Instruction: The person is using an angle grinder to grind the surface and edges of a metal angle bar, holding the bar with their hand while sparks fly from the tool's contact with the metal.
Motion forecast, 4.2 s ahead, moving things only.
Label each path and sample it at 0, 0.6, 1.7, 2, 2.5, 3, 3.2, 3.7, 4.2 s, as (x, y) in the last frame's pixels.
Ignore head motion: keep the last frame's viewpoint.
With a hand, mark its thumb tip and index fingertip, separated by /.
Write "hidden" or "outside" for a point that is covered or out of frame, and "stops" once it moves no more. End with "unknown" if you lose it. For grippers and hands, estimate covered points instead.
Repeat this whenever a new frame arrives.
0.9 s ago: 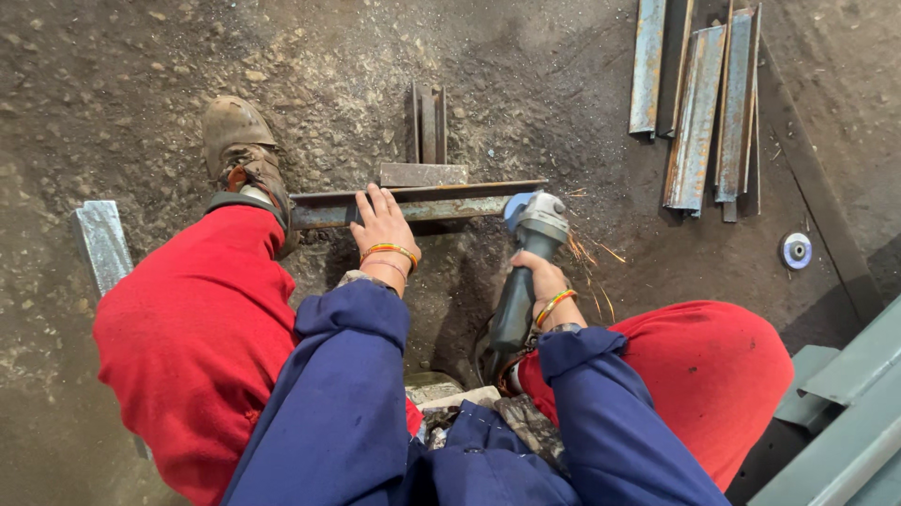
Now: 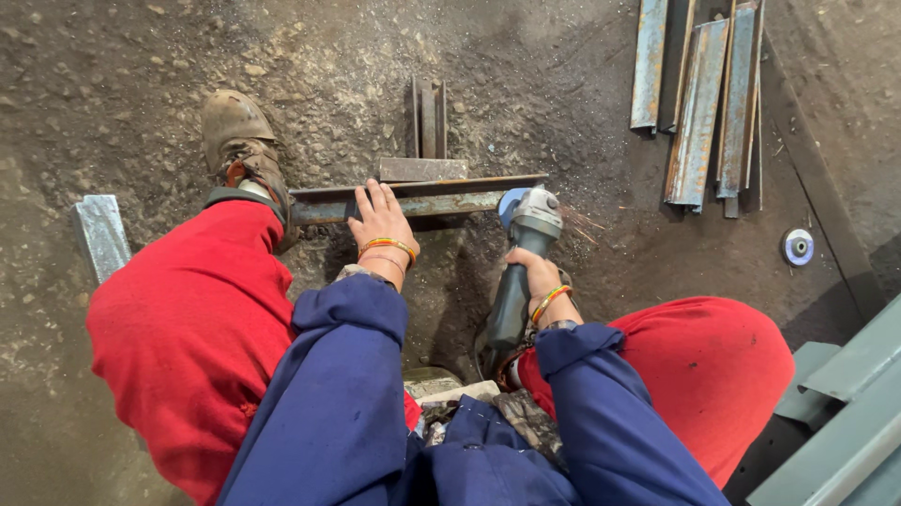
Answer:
grey angle grinder with blue disc: (518, 268) (519, 267) (526, 267) (525, 268) (523, 266) (547, 265) (537, 266) (532, 270) (536, 258)
left hand: (406, 241)/(380, 182) (406, 242)/(378, 184) (406, 246)/(377, 188) (405, 248)/(375, 190) (409, 251)/(376, 192) (406, 249)/(376, 193) (407, 251)/(376, 194) (408, 252)/(374, 195) (382, 214)/(377, 203)
right hand: (511, 256)/(512, 260) (511, 254)/(513, 258) (523, 249)/(523, 252) (520, 251)/(519, 254) (514, 252)/(514, 255) (544, 246)/(542, 250) (531, 249)/(530, 252) (527, 252)/(528, 255) (531, 243)/(529, 247)

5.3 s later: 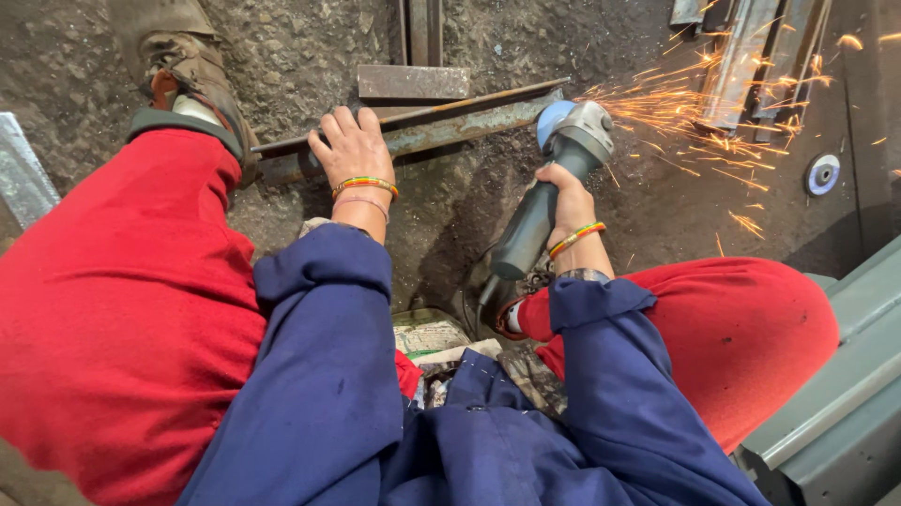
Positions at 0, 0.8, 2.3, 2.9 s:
grey angle grinder with blue disc: (550, 186) (556, 187) (530, 186) (533, 188)
right hand: (542, 171)/(541, 174) (553, 170)/(550, 172) (520, 177)/(522, 178) (524, 181)/(522, 185)

